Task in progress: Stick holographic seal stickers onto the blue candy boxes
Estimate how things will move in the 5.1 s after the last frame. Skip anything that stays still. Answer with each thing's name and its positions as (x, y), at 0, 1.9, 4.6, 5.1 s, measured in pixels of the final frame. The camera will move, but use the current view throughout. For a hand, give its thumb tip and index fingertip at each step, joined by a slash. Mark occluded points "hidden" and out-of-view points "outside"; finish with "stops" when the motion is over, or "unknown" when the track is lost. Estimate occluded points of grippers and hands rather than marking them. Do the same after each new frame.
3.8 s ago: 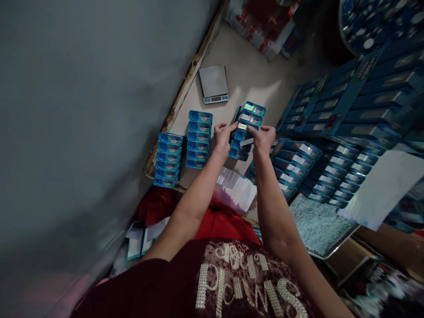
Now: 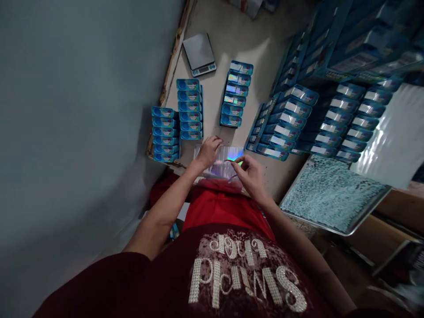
holographic sticker sheet: (222, 164) (222, 160) (226, 172) (245, 196)
holographic seal sticker: (231, 160) (229, 112) stops
right hand: (233, 162)/(235, 165) (240, 107)/(249, 110) (243, 175)/(246, 170) (257, 204)/(257, 196)

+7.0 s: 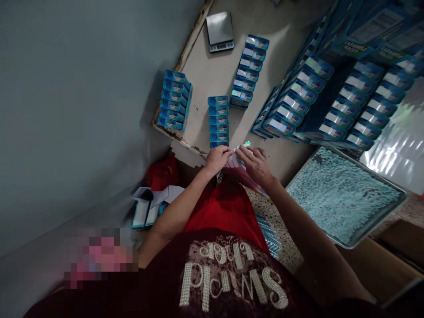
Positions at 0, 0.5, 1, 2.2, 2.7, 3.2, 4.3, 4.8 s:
holographic sticker sheet: (240, 166) (257, 157) (250, 164) (221, 142) stops
holographic seal sticker: hidden hidden (251, 140) (211, 101) stops
left hand: (231, 152)/(234, 154) (248, 142)/(248, 146) (242, 135)/(245, 138) (206, 99)/(205, 102) (207, 98)/(205, 102) (209, 100)/(207, 103) (210, 111)/(207, 117) (209, 109)/(207, 112)
right hand: (243, 160)/(236, 153) (263, 162)/(261, 161) (258, 137)/(263, 142) (220, 97)/(221, 102) (220, 96)/(221, 102) (221, 99)/(226, 102) (218, 106)/(231, 104) (220, 107)/(228, 106)

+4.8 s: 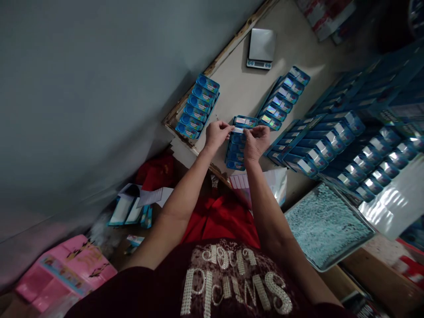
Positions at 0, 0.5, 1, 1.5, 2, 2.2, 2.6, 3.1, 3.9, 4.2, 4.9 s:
holographic sticker sheet: (264, 186) (264, 186) (289, 199) (274, 198) (271, 201) (271, 202) (271, 203) (265, 201) (259, 191) (258, 189) (250, 188)
holographic seal sticker: hidden hidden hidden hidden hidden hidden hidden hidden hidden (282, 191) (252, 170)

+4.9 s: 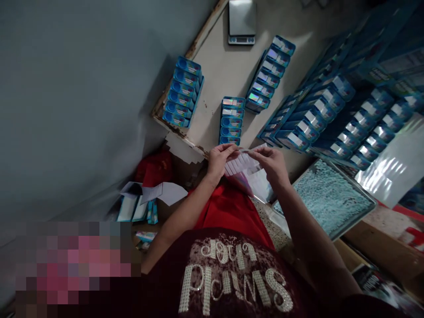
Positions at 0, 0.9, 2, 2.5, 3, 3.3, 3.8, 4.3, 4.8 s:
holographic sticker sheet: (250, 174) (250, 174) (250, 174) (250, 174) (250, 174) (250, 174) (250, 174) (248, 172) (243, 184)
holographic seal sticker: (243, 150) (224, 122) stops
holographic seal sticker: hidden (231, 136) hidden (225, 135) (224, 131) stops
left hand: (238, 143)/(235, 146) (218, 119)/(218, 120) unknown
right hand: (247, 149)/(250, 154) (232, 120)/(233, 124) (236, 112)/(248, 123) (230, 125)/(242, 126) (233, 128)/(242, 127) (232, 129)/(241, 127) unknown

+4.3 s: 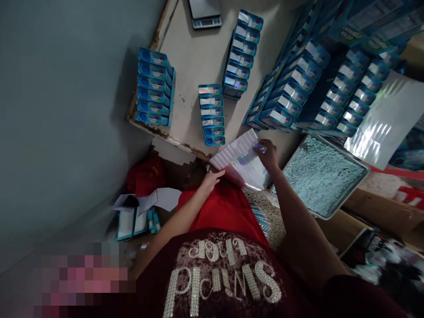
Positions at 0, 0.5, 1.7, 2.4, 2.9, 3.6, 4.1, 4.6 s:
holographic sticker sheet: (241, 161) (240, 175) (294, 187) (281, 180) (277, 179) (269, 170) (268, 172) (266, 169)
left hand: (227, 169)/(221, 170) (212, 167)/(207, 167) (264, 164)/(264, 162) (271, 162)/(271, 163) (255, 156)/(245, 153) (242, 147)/(243, 138) (242, 148)/(242, 141) (240, 145)/(241, 139)
right hand: (256, 149)/(260, 143) (259, 166)/(258, 163) (302, 180)/(297, 176) (279, 164)/(275, 163) (291, 166)/(287, 166) (246, 154)/(243, 144) (247, 154)/(243, 142) (247, 158)/(243, 153)

